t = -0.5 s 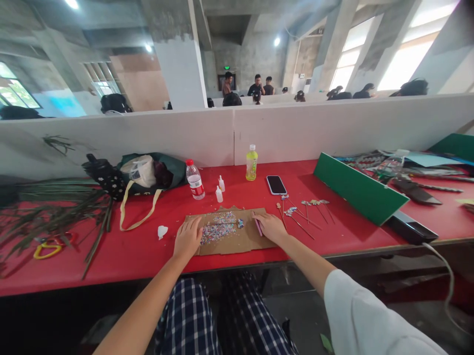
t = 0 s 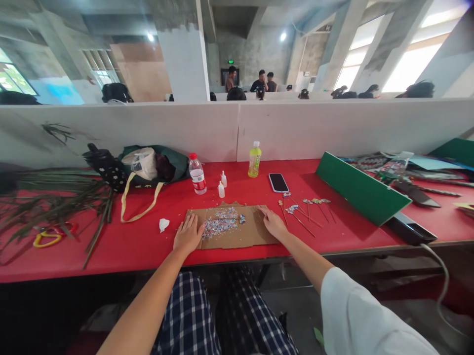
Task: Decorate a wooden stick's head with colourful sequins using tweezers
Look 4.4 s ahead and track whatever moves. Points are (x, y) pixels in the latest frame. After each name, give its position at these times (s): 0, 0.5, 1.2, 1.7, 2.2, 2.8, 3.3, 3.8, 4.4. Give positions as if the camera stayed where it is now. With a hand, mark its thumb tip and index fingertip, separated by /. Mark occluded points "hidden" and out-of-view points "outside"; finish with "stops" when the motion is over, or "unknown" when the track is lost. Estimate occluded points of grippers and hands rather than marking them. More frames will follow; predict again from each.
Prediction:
wooden stick with sequin-decorated head: (236, 219) (236, 219) (236, 218) (234, 217) (246, 212) (252, 198) (250, 193) stops
right hand: (266, 217)/(257, 207) (242, 224)/(240, 213) (239, 225)/(242, 216) (240, 224)/(242, 216) (252, 218)/(250, 208) (260, 202)/(256, 192) (254, 199)/(259, 193) (258, 207)/(255, 200) (236, 224)/(244, 211)

